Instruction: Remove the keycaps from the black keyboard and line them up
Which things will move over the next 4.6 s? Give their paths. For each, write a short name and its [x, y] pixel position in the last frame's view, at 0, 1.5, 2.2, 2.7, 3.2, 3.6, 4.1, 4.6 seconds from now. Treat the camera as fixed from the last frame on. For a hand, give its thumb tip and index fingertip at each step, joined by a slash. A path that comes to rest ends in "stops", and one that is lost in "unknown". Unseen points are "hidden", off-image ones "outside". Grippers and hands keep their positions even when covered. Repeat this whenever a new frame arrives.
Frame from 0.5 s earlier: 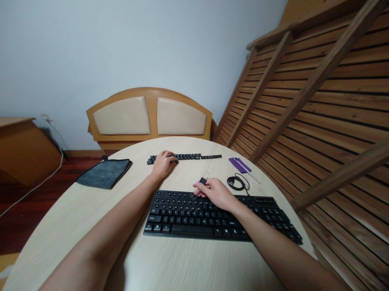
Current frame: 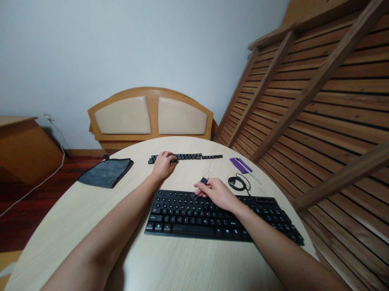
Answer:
black wire keycap puller: [204, 181] [204, 188] [203, 195] [206, 183] [212, 173] [212, 174] [214, 172] [215, 171]
black keycap: hidden hidden hidden hidden [198, 186] [197, 185] [201, 181] [203, 179]
left hand: [175, 163]/[177, 159] [191, 201]/[192, 196] [190, 200]/[191, 197] [190, 200]/[190, 197] [200, 189]/[197, 185] [197, 187]/[199, 181] [200, 184]/[202, 180] [202, 184]/[206, 180]
right hand: [195, 183]/[195, 190] [197, 193]/[201, 203] [196, 201]/[207, 208] [197, 189]/[199, 199] [201, 175]/[200, 181] [202, 174]/[201, 179] [204, 171]/[202, 177] [205, 171]/[202, 175]

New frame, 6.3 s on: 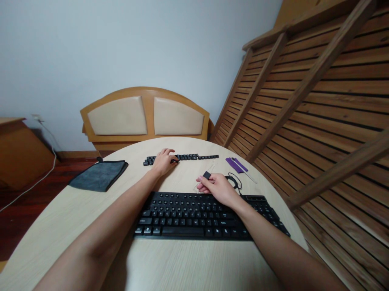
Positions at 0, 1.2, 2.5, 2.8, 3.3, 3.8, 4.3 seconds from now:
black keyboard: [210, 216] [209, 216] [196, 219] stops
black wire keycap puller: [207, 175] [208, 174] [183, 195] [186, 198] [187, 198] [186, 196] [182, 191]
left hand: [177, 163]/[178, 161] [195, 202]/[195, 194] [186, 194]/[187, 198] [190, 200]/[192, 201] [191, 202]/[190, 207] [191, 200]/[192, 207] [189, 194]/[189, 202]
right hand: [196, 178]/[197, 184] [199, 177]/[198, 184] [192, 216]/[189, 209] [192, 216]/[190, 208] [192, 215]/[191, 209] stops

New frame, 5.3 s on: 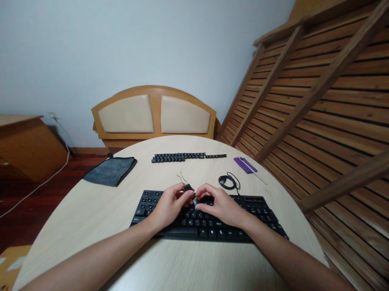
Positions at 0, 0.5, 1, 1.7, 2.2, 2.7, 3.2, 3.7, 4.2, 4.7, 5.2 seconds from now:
black keyboard: [207, 217] [207, 217] [207, 217] [207, 217] [207, 217] [207, 217] [207, 217] [207, 217] [199, 218] [195, 219] [195, 219]
black wire keycap puller: [188, 188] [188, 189] [187, 188] [191, 190] [190, 191] [190, 191] [190, 190] [190, 189] [191, 190] [194, 198] [192, 195]
black keycap: [196, 201] [195, 202] [194, 202] [196, 161] [187, 160] stops
left hand: [195, 191]/[195, 196] [195, 192]/[194, 198] [194, 191]/[194, 196] [195, 193]/[193, 201] [195, 193]/[192, 200] [195, 193]/[194, 200] [194, 193]/[193, 199] [195, 192]/[195, 199] [196, 195]/[195, 203] [197, 202]/[193, 210] [194, 200]/[194, 207]
right hand: [196, 208]/[196, 198] [195, 206]/[193, 203] [196, 208]/[192, 202] [196, 164]/[195, 161] [188, 162]/[190, 160] [188, 160]/[188, 160] [190, 163]/[189, 156] [212, 215]/[202, 194] [204, 224]/[194, 200] [197, 227]/[191, 207] [196, 216]/[196, 210]

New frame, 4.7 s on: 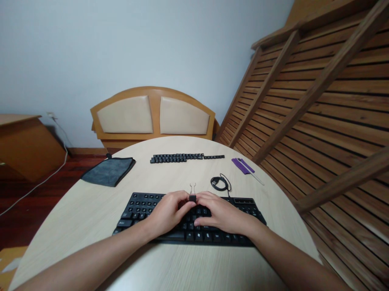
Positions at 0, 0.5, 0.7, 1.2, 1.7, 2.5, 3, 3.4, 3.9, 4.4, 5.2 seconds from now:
black wire keycap puller: [192, 198] [189, 194] [185, 189] [187, 189] [186, 188] [183, 187] [185, 189] stops
black keycap: hidden hidden [191, 207] [193, 206] [191, 206] [192, 203] [200, 163] [190, 161] stops
left hand: [195, 202]/[190, 210] [192, 200]/[192, 206] [190, 193]/[190, 200] [192, 194]/[192, 202] [190, 193]/[190, 200] [189, 191]/[189, 197] [190, 192]/[188, 200] stops
right hand: [194, 226]/[189, 206] [193, 215]/[193, 210] [192, 212]/[191, 208] [194, 211]/[192, 204] [192, 211]/[188, 205] [193, 205]/[191, 203] [201, 166]/[198, 163] [191, 164]/[188, 161] [191, 161]/[188, 159] [190, 161]/[188, 159] [203, 211]/[195, 197]

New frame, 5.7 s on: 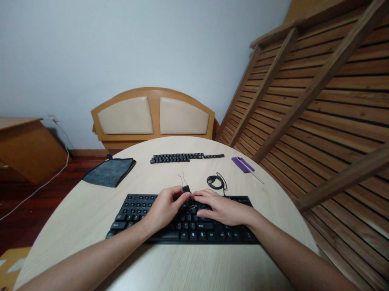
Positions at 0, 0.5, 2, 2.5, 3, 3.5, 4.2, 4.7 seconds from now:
black wire keycap puller: [186, 189] [193, 200] [185, 187] stops
black keycap: hidden hidden [191, 205] [201, 172] [196, 160] [193, 159] stops
left hand: [190, 193]/[189, 202] [195, 205]/[192, 212] [190, 191]/[187, 201] stops
right hand: [198, 214]/[188, 198] [197, 216]/[192, 206] [191, 207]/[190, 204] [200, 176]/[199, 171] [198, 163]/[193, 160] [195, 160]/[193, 158] [194, 161]/[192, 157] [205, 211]/[200, 203]

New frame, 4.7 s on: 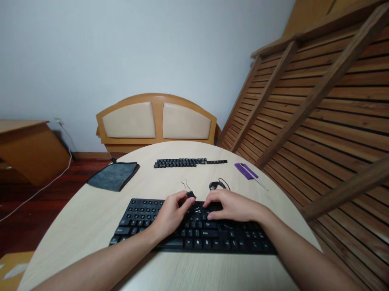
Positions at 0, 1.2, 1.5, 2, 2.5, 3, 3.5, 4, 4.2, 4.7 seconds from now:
black wire keycap puller: [190, 195] [198, 206] [195, 201] [189, 195] [191, 197] [187, 195] stops
black keycap: hidden hidden hidden [196, 210] [198, 209] [200, 205] [200, 203] stops
left hand: [195, 198]/[194, 207] [200, 212]/[195, 220] [197, 206]/[194, 215] [196, 198]/[193, 206] [197, 201]/[195, 208] [195, 198]/[194, 203] [194, 195]/[193, 200] [196, 198]/[198, 204] [196, 196]/[199, 201] [194, 196]/[196, 199]
right hand: [210, 218]/[205, 210] [201, 221]/[202, 217] [199, 221]/[201, 217] [198, 212]/[199, 215] [198, 213]/[198, 210] [200, 209]/[198, 202] [201, 206]/[197, 200] [202, 199]/[200, 196] [203, 199]/[199, 196] [202, 202]/[197, 199]

